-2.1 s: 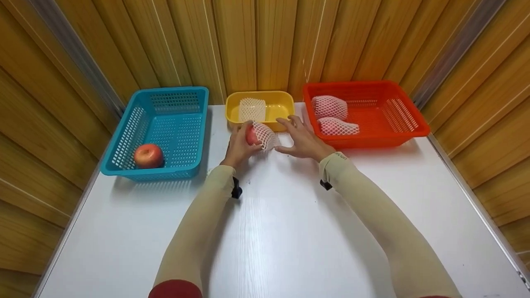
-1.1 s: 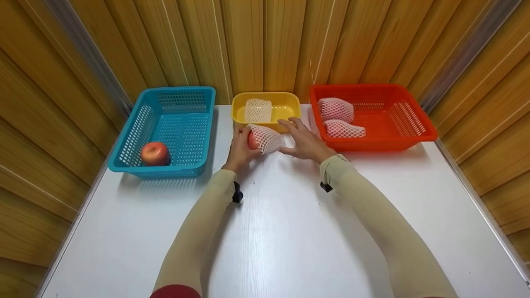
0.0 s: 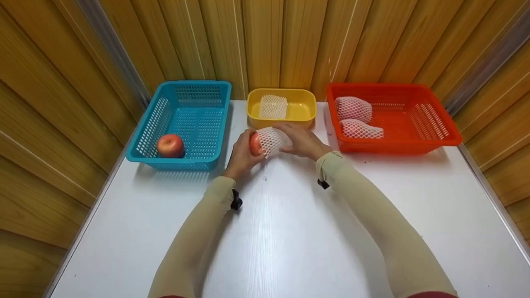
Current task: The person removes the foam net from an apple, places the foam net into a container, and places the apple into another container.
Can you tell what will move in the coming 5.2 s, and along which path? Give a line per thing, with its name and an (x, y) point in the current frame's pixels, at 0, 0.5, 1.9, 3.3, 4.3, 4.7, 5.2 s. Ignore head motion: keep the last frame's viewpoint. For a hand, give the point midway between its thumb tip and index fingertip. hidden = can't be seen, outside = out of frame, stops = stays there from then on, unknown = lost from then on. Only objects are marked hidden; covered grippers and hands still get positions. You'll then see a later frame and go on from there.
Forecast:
white foam net: (272, 141) (271, 142) (271, 142) (282, 121) (288, 99) (292, 94) (292, 95)
right hand: (280, 141) (278, 142) (278, 141) (289, 119) (298, 102) (301, 95) (301, 96)

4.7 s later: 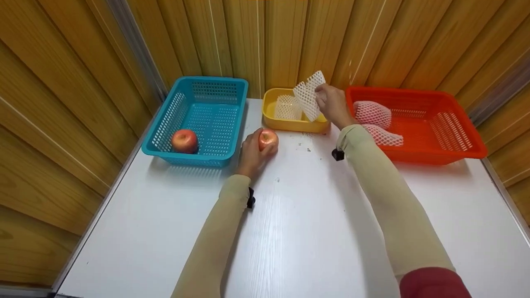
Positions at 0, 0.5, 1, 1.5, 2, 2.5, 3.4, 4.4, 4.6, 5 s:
right hand: (320, 97) (318, 98) (316, 102) (314, 108) (317, 104) (316, 108) (316, 112) (308, 120) (304, 124) (301, 131)

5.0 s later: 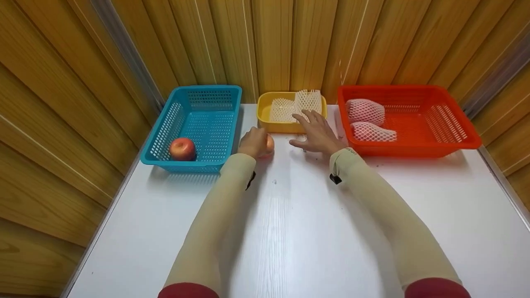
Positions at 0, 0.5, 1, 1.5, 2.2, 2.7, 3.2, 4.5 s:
red apple: (268, 144) (269, 143) (266, 130) (251, 123) (231, 121) (215, 122) (209, 125) (203, 133)
left hand: (272, 148) (274, 147) (273, 133) (262, 127) (240, 124) (225, 125) (218, 127) (212, 134)
right hand: (295, 132) (293, 134) (291, 136) (289, 137) (283, 141) (275, 144) (264, 144) (232, 137)

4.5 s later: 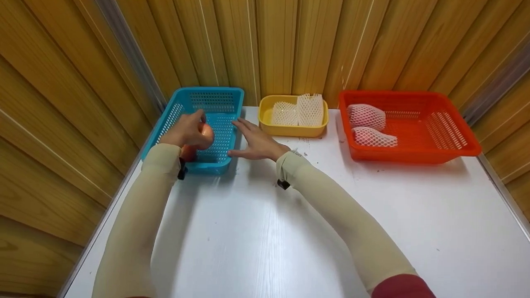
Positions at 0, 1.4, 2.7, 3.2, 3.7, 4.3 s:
red apple: (205, 134) (218, 146) (217, 150) (217, 150) (215, 151) (212, 152)
left hand: (214, 135) (220, 149) stops

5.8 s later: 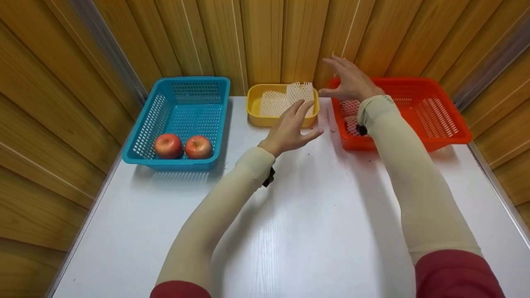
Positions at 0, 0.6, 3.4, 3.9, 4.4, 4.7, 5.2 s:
apple wrapped in foam net: (351, 108) (351, 108) (349, 103) (350, 103) (352, 101) (354, 100) (359, 93)
left hand: (323, 119) (348, 127) (355, 132) stops
right hand: (326, 80) (343, 79) (355, 106) (355, 107) unknown

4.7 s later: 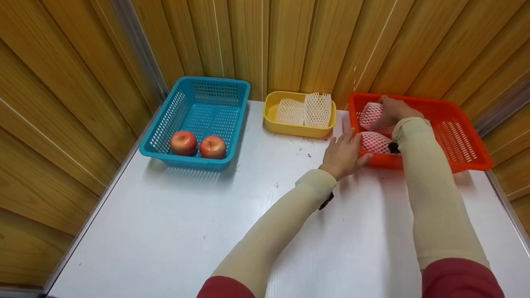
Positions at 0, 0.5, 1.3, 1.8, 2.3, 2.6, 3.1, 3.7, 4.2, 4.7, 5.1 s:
apple wrapped in foam net: (373, 115) (379, 109) (383, 107) (384, 106) (384, 107) (382, 107) (382, 106) (379, 105) (369, 106) (353, 109) (341, 113)
left hand: (371, 148) (371, 148) (371, 148) (368, 143) (352, 139) (341, 137) (323, 131) (305, 128) (291, 128) (286, 131) (284, 132)
right hand: (377, 118) (381, 112) (384, 109) (387, 108) (387, 109) (385, 109) (386, 108) (380, 107) (370, 109) (354, 112) (339, 117)

